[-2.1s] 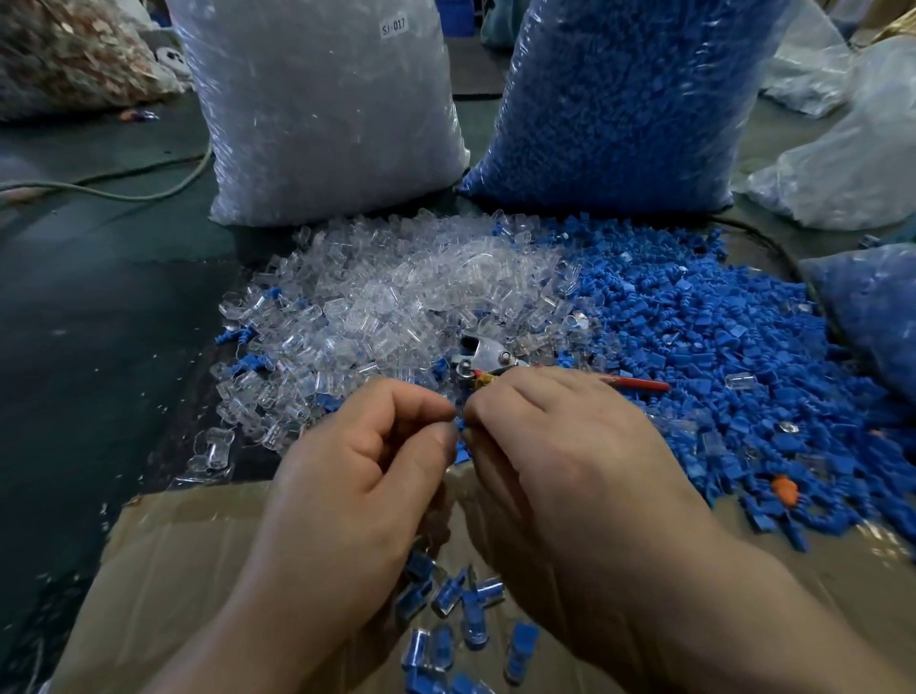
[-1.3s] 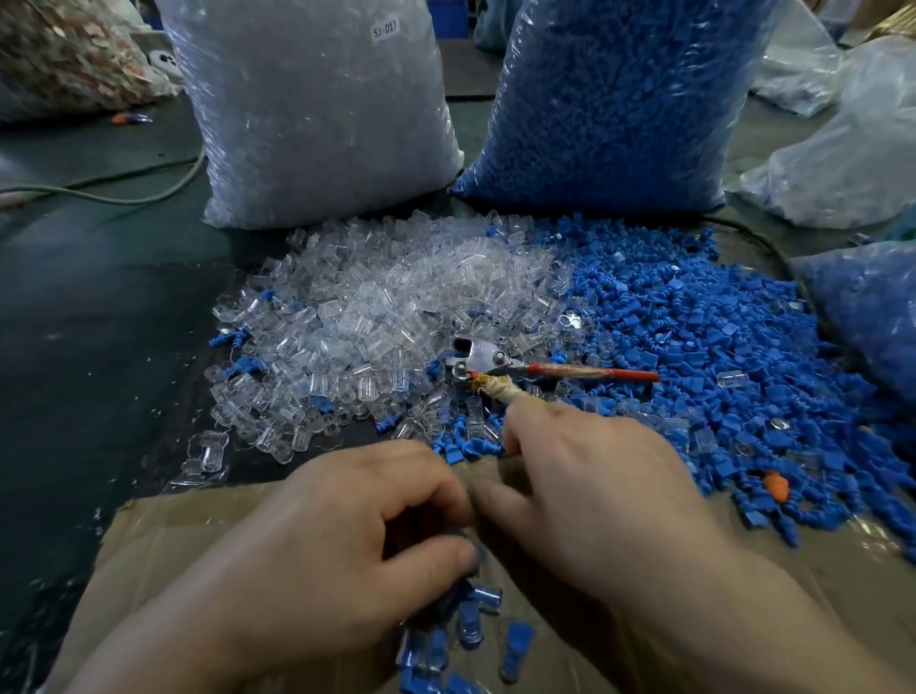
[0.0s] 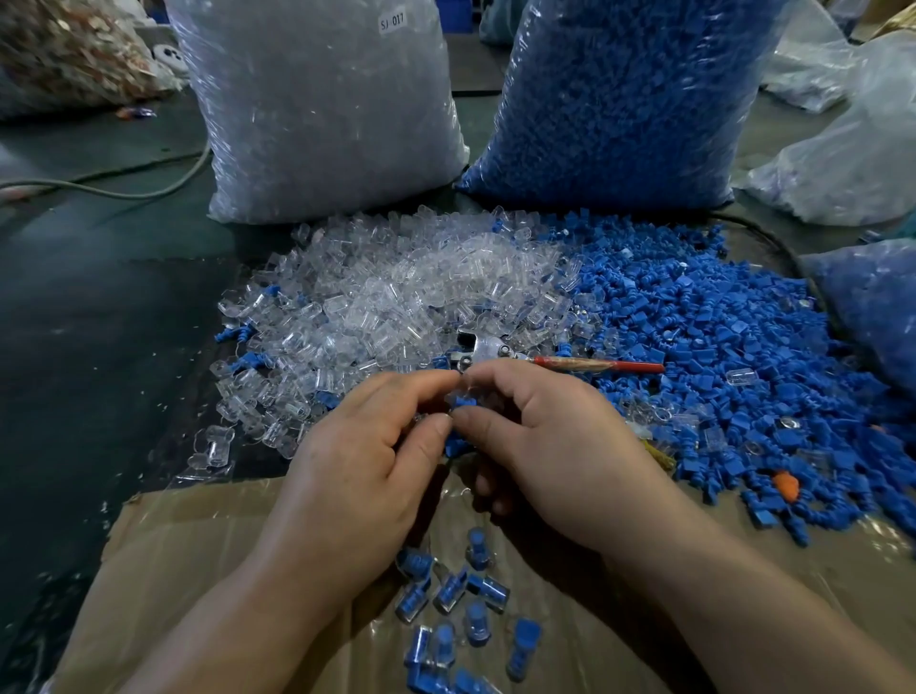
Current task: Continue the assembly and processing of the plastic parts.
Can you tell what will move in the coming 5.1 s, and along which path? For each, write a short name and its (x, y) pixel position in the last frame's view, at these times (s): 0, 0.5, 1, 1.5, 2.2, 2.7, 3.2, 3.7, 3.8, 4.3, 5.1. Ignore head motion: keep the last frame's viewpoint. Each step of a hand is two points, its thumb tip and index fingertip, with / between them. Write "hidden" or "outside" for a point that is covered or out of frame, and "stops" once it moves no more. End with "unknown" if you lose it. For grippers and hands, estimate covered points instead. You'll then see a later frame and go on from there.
pliers with red and taped handles: (507, 353) (507, 353) (507, 353) (507, 353) (507, 353) (507, 353) (507, 353) (507, 353) (512, 364) (517, 324) (480, 394)
clear plastic shell: (449, 402) (449, 416) (419, 397) (419, 403) (427, 395) (439, 405) (448, 415) (433, 424) (431, 423) (401, 400) (394, 394)
blue plastic plug: (465, 405) (467, 430) (483, 413) (498, 396) hidden hidden (455, 413) (442, 417) (438, 416) (407, 389) (398, 383)
left hand: (440, 415)/(462, 372) (446, 429)/(469, 391) (415, 392)/(415, 395) (417, 406)/(413, 403) (415, 405)/(432, 379) (429, 415)/(439, 402) (452, 428)/(457, 409) (436, 434)/(435, 418) (435, 434)/(437, 416) (399, 405)/(406, 392) (388, 411)/(393, 385)
right hand: (451, 410)/(444, 405) (460, 440)/(429, 413) (477, 392)/(458, 393) (485, 402)/(475, 385) (494, 367)/(484, 375) (464, 412)/(449, 401) (466, 412)/(441, 406) (515, 416)/(537, 326) (515, 412)/(533, 343) (537, 386)/(538, 322) (498, 444)/(490, 385)

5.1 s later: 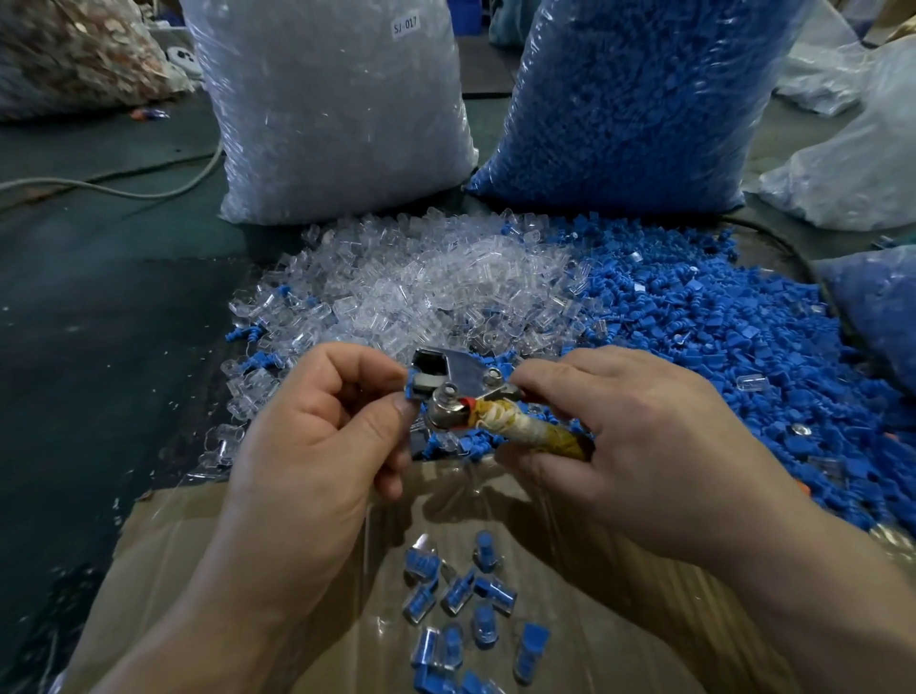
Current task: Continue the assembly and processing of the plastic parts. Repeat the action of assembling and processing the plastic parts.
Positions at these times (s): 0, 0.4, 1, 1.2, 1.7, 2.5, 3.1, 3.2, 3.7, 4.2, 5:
pliers with red and taped handles: (495, 398) (525, 368) stops
clear plastic shell: (406, 396) (420, 425) (469, 416) (462, 415) (447, 498) (469, 550) stops
blue plastic plug: (411, 385) (425, 415) (475, 420) (467, 422) (452, 501) (469, 542) stops
clear plastic shell: hidden hidden hidden hidden hidden hidden (454, 408) (456, 407) (459, 409) (427, 400) (459, 409)
left hand: (400, 413)/(407, 387) (415, 426)/(422, 411) (471, 411)/(473, 410) (445, 413)/(464, 442) (457, 505)/(463, 473) (458, 448)/(463, 423) (447, 428)/(458, 380) (444, 423)/(464, 383) (451, 415)/(469, 380) (424, 420)/(439, 407) (458, 428)/(463, 398)
right hand: (511, 448)/(501, 388) (528, 414)/(552, 343) (477, 419)/(482, 430) (475, 421)/(484, 443) (492, 477)/(518, 483) (444, 439)/(456, 418) (462, 413)/(458, 400) (468, 414)/(465, 399) (463, 413)/(458, 405) (494, 397)/(474, 377) (494, 403)/(470, 389)

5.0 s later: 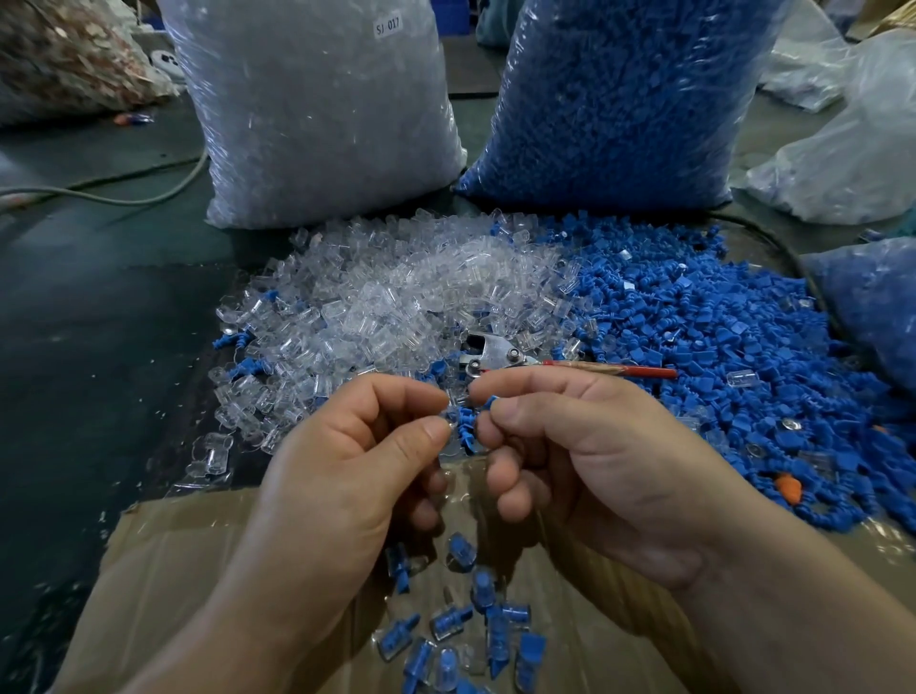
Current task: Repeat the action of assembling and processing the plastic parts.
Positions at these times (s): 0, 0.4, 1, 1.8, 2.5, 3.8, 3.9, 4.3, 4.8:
pliers with red and taped handles: (515, 359) (515, 359) (515, 359) (515, 359) (497, 371) (520, 377) (525, 371) stops
clear plastic shell: (447, 415) (443, 412) (448, 414) (423, 424) (407, 411) (435, 437) (439, 434) (445, 418) (429, 521)
blue plastic plug: (490, 402) (472, 402) (461, 414) (431, 417) (411, 400) (444, 430) (448, 428) (454, 418) (435, 519)
left hand: (445, 435)/(451, 404) (441, 439)/(437, 415) (449, 434)/(448, 410) (431, 435)/(428, 414) (409, 429)/(410, 401) (431, 436)/(440, 422) (439, 433)/(444, 417) (438, 401)/(439, 455) (431, 511)/(433, 489)
right hand: (482, 408)/(457, 394) (488, 402)/(464, 407) (474, 411)/(464, 406) (524, 420)/(538, 319) (533, 429)/(519, 366) (507, 419)/(525, 353) (471, 433)/(486, 398) (465, 429)/(484, 455) (454, 484)/(478, 484)

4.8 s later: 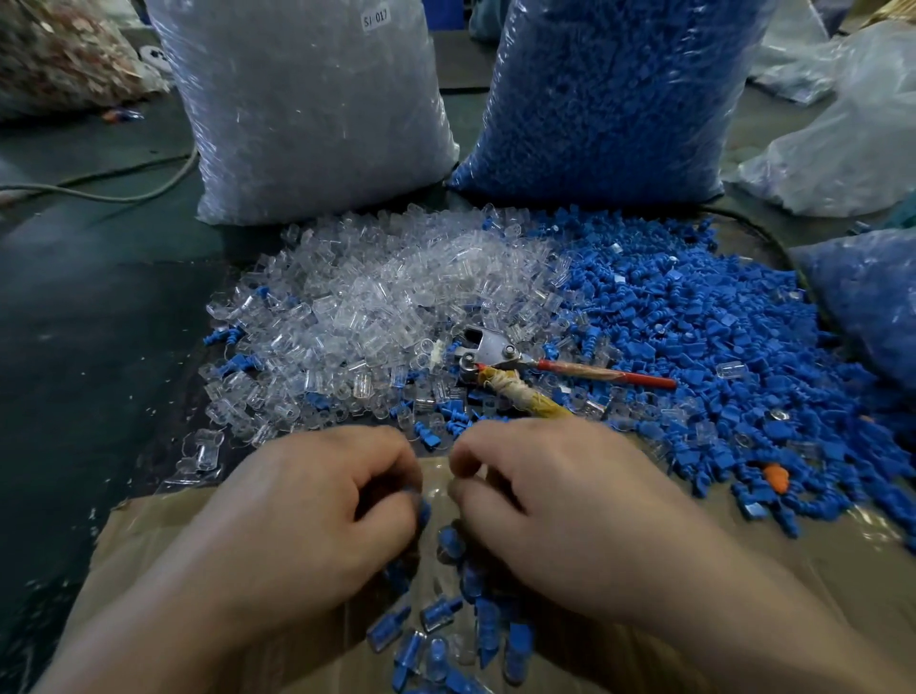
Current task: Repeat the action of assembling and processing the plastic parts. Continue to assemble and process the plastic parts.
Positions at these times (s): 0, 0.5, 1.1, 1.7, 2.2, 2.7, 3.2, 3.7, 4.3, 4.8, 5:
clear plastic shell: (419, 512) (448, 541) stops
blue plastic plug: (425, 509) (447, 532) stops
clear plastic shell: hidden hidden hidden hidden (421, 411) (451, 438) (436, 428) (421, 410) (431, 418) stops
blue plastic plug: hidden hidden hidden hidden hidden hidden hidden hidden (458, 419) (442, 414) (438, 412)
left hand: (421, 501)/(424, 481) (390, 406)/(323, 355) (423, 448)/(426, 406) (401, 416)/(417, 395) (414, 430)/(412, 396) (452, 441)/(449, 442) (431, 434)/(428, 436) (423, 415)/(414, 402) (429, 421)/(427, 407) (436, 437)/(441, 406) (438, 438)/(449, 416)
right hand: (443, 475)/(468, 474) (440, 464)/(495, 436) (450, 423)/(478, 423) (470, 422)/(480, 426) (478, 424)/(470, 426) (482, 425)/(491, 430) (463, 425)/(476, 425) (446, 416)/(454, 420) (448, 429)/(435, 412) (455, 413)/(432, 410) (448, 428)/(429, 415)

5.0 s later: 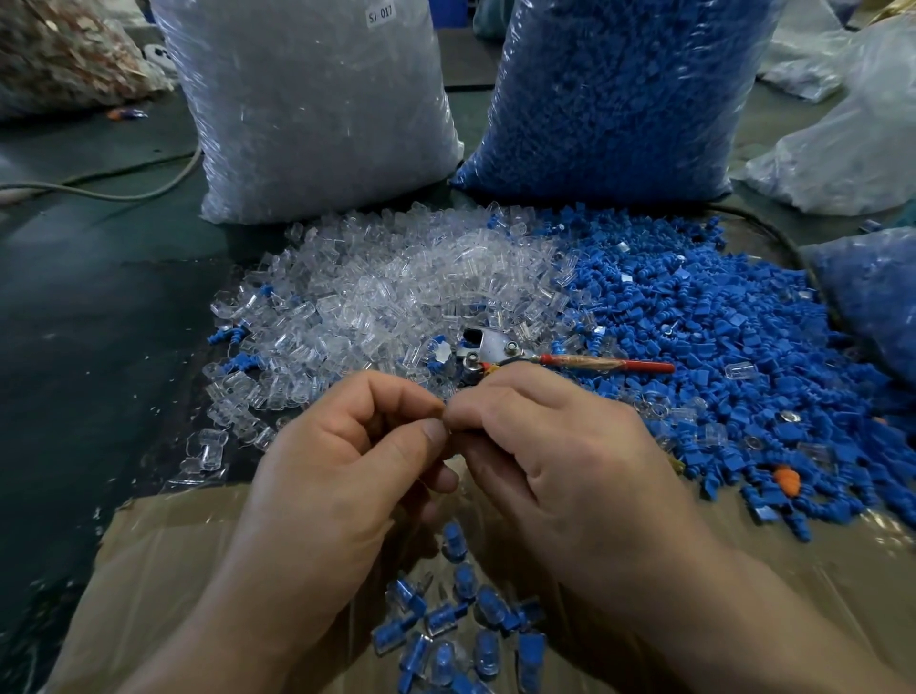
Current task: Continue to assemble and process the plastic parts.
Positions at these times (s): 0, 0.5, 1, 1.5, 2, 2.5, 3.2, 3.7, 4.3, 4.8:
pliers with red and taped handles: (515, 355) (515, 355) (512, 369) (518, 369) (473, 393) (480, 397) (482, 398) (512, 383) (523, 365) (523, 365)
clear plastic shell: (433, 419) (426, 418) (417, 414) (415, 414) (387, 392) (393, 391) (398, 390) (419, 427) (438, 423) (448, 487)
blue plastic plug: (444, 414) (433, 410) (423, 406) (422, 409) (389, 381) (397, 380) (401, 371) (424, 419) (446, 425) (444, 477)
left hand: (444, 441)/(455, 419) (437, 446)/(436, 410) (423, 436)/(431, 407) (412, 428)/(420, 400) (392, 396)/(389, 376) (385, 410)/(391, 382) (398, 410)/(398, 381) (413, 424)/(423, 405) (428, 398)/(436, 461) (435, 478)/(441, 462)
right hand: (454, 431)/(434, 418) (510, 412)/(525, 328) (514, 419)/(526, 342) (540, 408)/(547, 351) (513, 455)/(492, 384) (496, 456)/(477, 379) (495, 448)/(483, 417) (507, 432)/(521, 354) (455, 427)/(478, 452) (494, 440)/(550, 477)

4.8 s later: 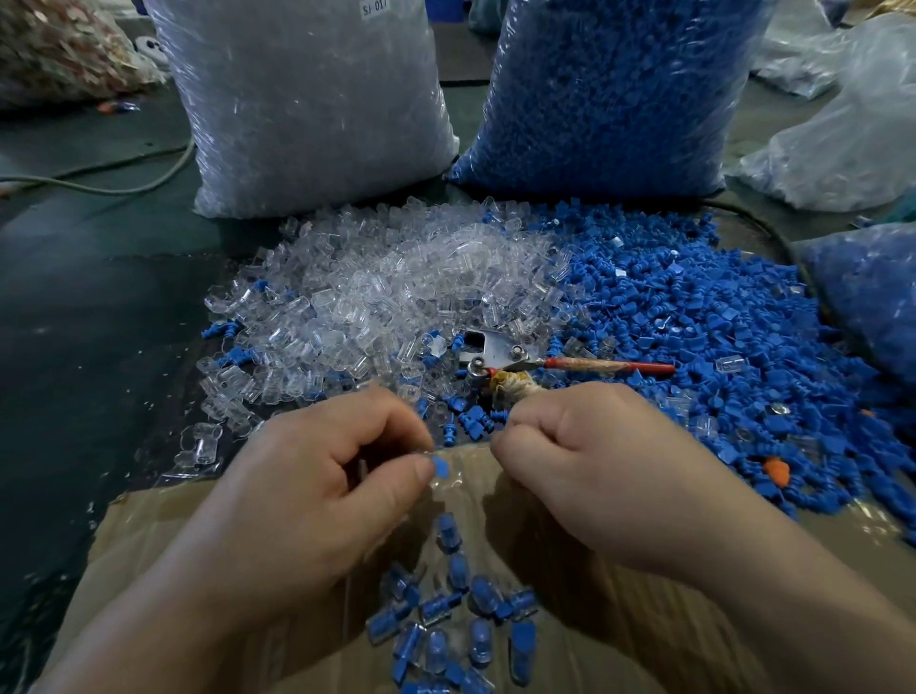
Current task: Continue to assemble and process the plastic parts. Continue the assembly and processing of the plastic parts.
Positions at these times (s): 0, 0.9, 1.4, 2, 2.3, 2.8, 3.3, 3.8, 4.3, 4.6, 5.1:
pliers with red and taped handles: (520, 366) (520, 366) (520, 366) (520, 366) (520, 366) (520, 366) (520, 366) (520, 366) (519, 347) (471, 360) (462, 379)
clear plastic shell: (444, 477) (485, 550) stops
blue plastic plug: (439, 467) (487, 543) stops
clear plastic shell: hidden hidden hidden hidden (433, 405) (435, 404) (437, 404) (421, 412) (425, 414) (392, 390) (384, 388)
blue plastic plug: hidden hidden (449, 408) (478, 399) (464, 381) (455, 393) (445, 406) (429, 405) (432, 407) (395, 379) (385, 372)
left hand: (431, 467)/(436, 452) (429, 439)/(429, 397) (425, 431)/(424, 425) (437, 444)/(433, 443) (429, 424)/(432, 399) (455, 428)/(470, 414) (461, 414)/(452, 380) (425, 431)/(428, 396) (430, 434)/(430, 410) (398, 401)/(399, 383) (390, 401)/(390, 379)
right hand: (490, 431)/(545, 468) (455, 409)/(460, 411) (451, 410)/(446, 410) (480, 405)/(455, 415) (456, 391)/(448, 401) (459, 407)/(449, 414) (454, 412)/(443, 408) (497, 407)/(514, 304) (526, 385)/(537, 335) (492, 423)/(485, 352) (490, 447)/(473, 365)

